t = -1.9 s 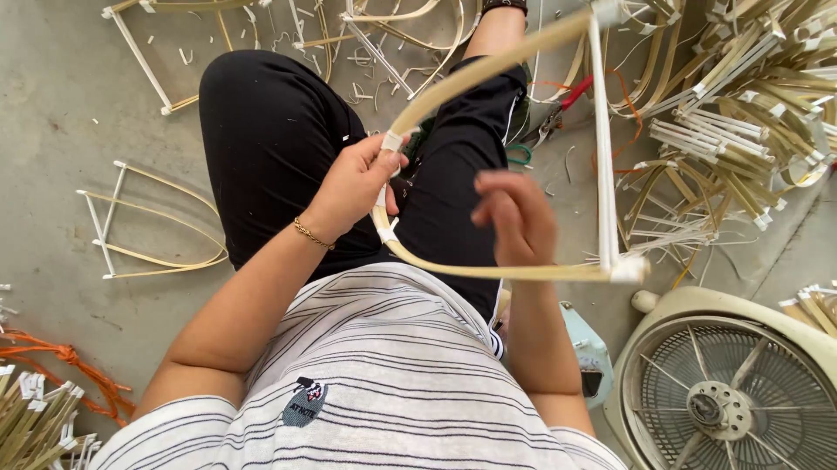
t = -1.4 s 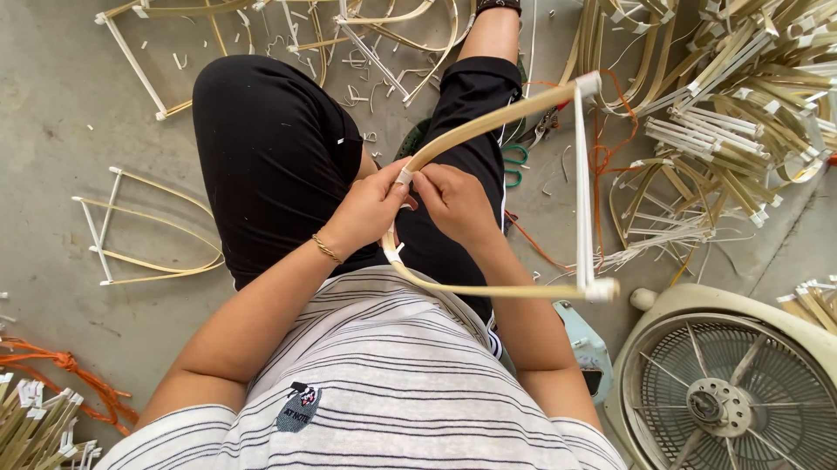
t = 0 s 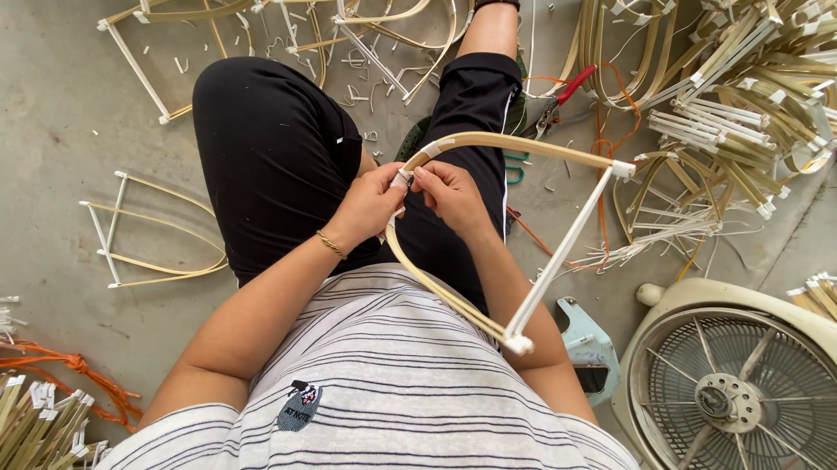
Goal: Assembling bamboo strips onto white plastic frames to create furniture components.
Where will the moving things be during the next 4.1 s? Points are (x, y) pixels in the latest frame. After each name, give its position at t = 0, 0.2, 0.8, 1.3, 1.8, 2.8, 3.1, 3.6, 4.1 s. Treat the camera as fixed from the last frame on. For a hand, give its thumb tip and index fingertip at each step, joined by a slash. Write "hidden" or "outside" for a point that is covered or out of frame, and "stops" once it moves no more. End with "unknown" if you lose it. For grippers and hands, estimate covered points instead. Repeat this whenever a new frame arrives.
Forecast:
U-shaped bamboo frame with white crossbars: (490, 222) (490, 236) (508, 208) (504, 256) (516, 207) (480, 112) (472, 142) (457, 178) (446, 86)
left hand: (406, 186)/(415, 173) (410, 185)/(417, 169) (410, 173)/(425, 149) (425, 167)/(440, 150) (442, 208)/(446, 206) (396, 134)/(398, 131) (397, 181)/(388, 128) (394, 131)/(397, 93) (411, 113)/(416, 115)
right hand: (420, 171)/(416, 188) (420, 158)/(417, 179) (429, 166)/(427, 165) (417, 203)/(420, 216) (452, 178)/(446, 189) (469, 189)/(463, 153) (539, 171)/(526, 189) (515, 190)/(505, 211) (556, 177)/(556, 173)

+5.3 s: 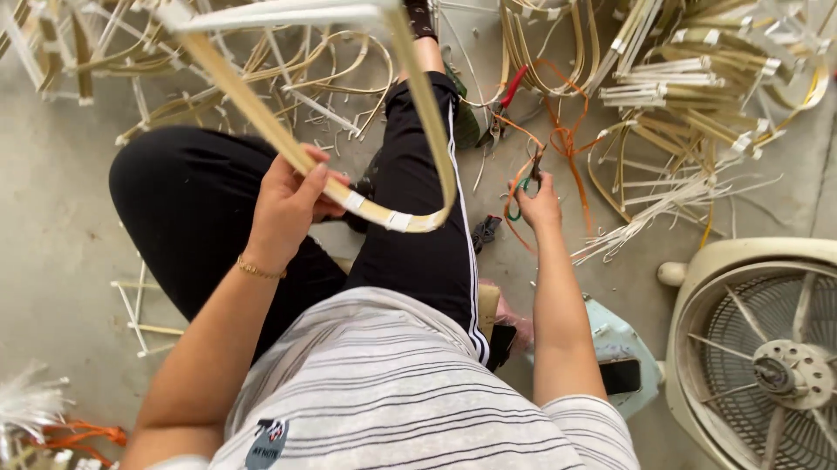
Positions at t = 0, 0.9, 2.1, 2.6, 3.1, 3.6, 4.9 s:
U-shaped bamboo frame with white crossbars: (340, 104) (323, 118) (309, 146) (289, 140) (279, 136) (311, 142) (393, 211)
green-handled scissors: (530, 183) (467, 299) (400, 293) (397, 282) (434, 271) (448, 251) hidden
left hand: (320, 167)/(323, 155) (340, 213)/(332, 214) (310, 217)/(319, 217) (318, 228)/(323, 224) (304, 221)/(304, 222) (313, 231)/(307, 232) (327, 245)/(336, 246)
right hand: (511, 193)/(534, 178) (484, 295)/(444, 298) (405, 275)/(366, 311) (403, 265)/(363, 295) (432, 256)/(391, 280) (441, 241)/(409, 261) (485, 221)/(455, 227)

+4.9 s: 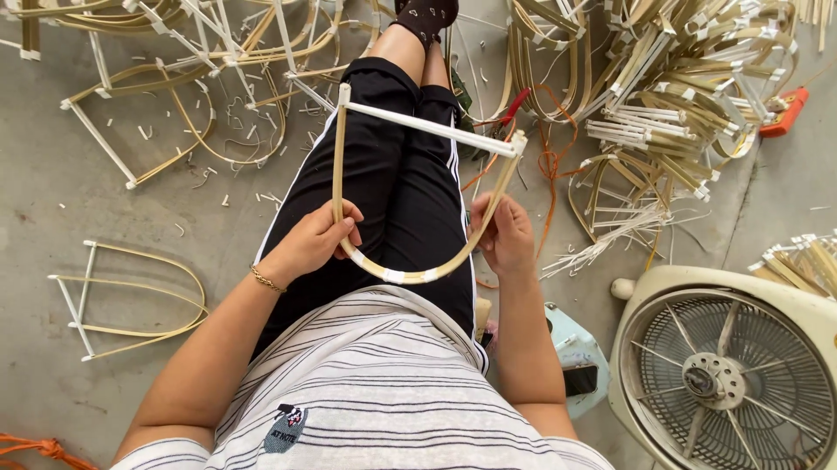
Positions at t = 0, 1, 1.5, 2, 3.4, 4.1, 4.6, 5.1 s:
U-shaped bamboo frame with white crossbars: hidden hidden hidden (626, 132) (459, 157) (454, 166) (474, 188) (395, 197)
orange plastic string: (549, 166) (549, 166) (549, 166) (547, 136) (366, 315) stops
bundle of bamboo frames: (643, 141) (643, 141) (643, 141) (694, 126) (635, 174) stops
left hand: (351, 218)/(358, 221) (423, 140)/(401, 84) (422, 122)/(402, 73) (421, 122)/(403, 76) (410, 149)/(413, 115) (390, 151)/(395, 134) (429, 155)/(426, 115) (431, 198)/(439, 200)
right hand: (509, 203)/(480, 208) (525, 198)/(520, 194) (673, 129)/(713, 112) (589, 165)/(592, 158) (509, 222)/(493, 213) (511, 247)/(502, 236) (530, 268)/(521, 252) (514, 202)/(507, 181)

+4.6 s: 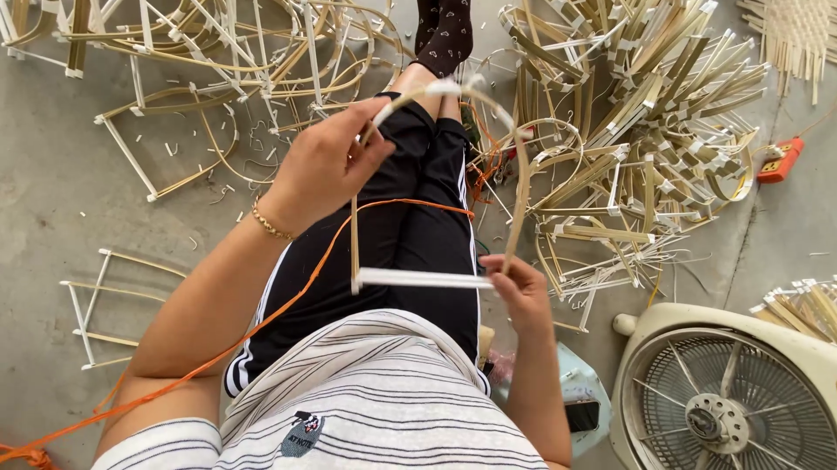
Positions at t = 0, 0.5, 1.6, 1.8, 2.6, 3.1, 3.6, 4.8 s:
U-shaped bamboo frame with white crossbars: (438, 189) (362, 195) (428, 231) (435, 269) (408, 245) (368, 199) (432, 245) (465, 256)
left hand: (389, 149)/(388, 110) (397, 198)/(407, 202) (398, 220)/(404, 216) (384, 232)/(392, 232) (385, 234)/(397, 222) (393, 219)/(404, 207) (392, 224)/(404, 212) (395, 225)/(405, 198)
right hand: (496, 276)/(489, 261) (478, 206)/(474, 186) (396, 196)/(398, 194) (389, 197)/(387, 200) (420, 197)/(420, 188) (410, 211)/(406, 227) (402, 215)/(400, 215) (411, 211)/(406, 221)

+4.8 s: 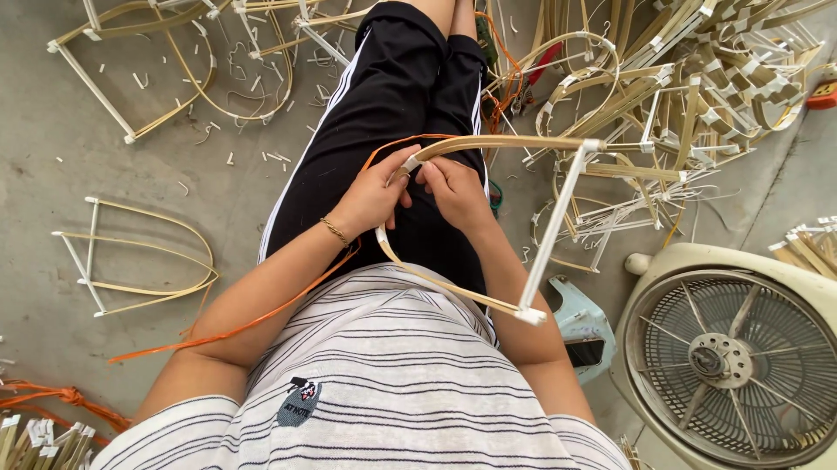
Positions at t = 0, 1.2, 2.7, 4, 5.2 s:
green-handled scissors: (494, 196) (494, 196) (473, 213) (463, 212) (445, 215)
U-shaped bamboo frame with white crossbars: (484, 215) (435, 134) (483, 141) (469, 147) (458, 204)
left hand: (407, 180)/(419, 149) (419, 184)/(429, 175) (416, 196)/(434, 174) (407, 205)/(429, 166) (414, 204)/(428, 182)
right hand: (425, 165)/(420, 176) (509, 186)/(514, 178) (461, 220)/(477, 191) (448, 211)/(461, 187) (428, 233)/(446, 204)

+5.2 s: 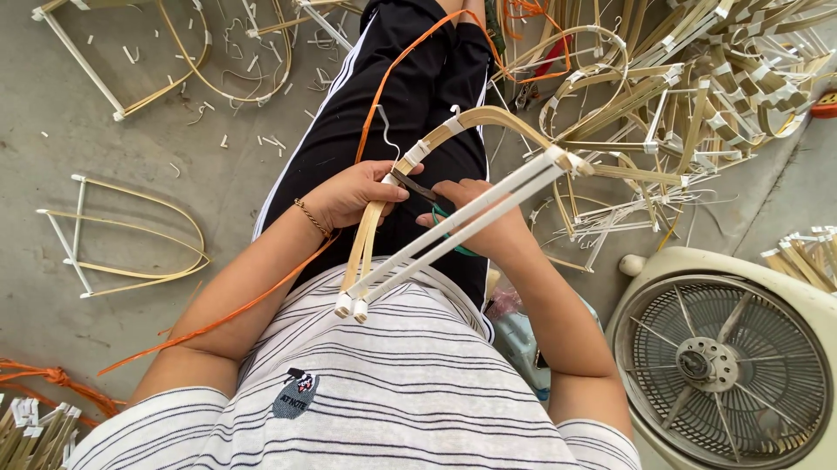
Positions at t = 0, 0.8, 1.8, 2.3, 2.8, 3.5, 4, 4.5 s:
green-handled scissors: (438, 206) (476, 155) (437, 238) stops
U-shaped bamboo frame with white crossbars: (451, 196) (484, 158) (475, 87) (446, 178) (429, 163) hidden hidden hidden
left hand: (406, 193)/(422, 171) (400, 181)/(415, 157) (388, 145)/(370, 132) (406, 195)/(395, 123) (357, 111)/(354, 81) (245, 33)/outside (315, 236)/(329, 199) unknown
right hand: (419, 224)/(440, 195) (472, 170)/(492, 143) (461, 191)/(476, 149) (487, 201)/(476, 182) (480, 230)/(486, 193) (506, 219)/(518, 182) (517, 263)/(523, 228) outside/(654, 460)

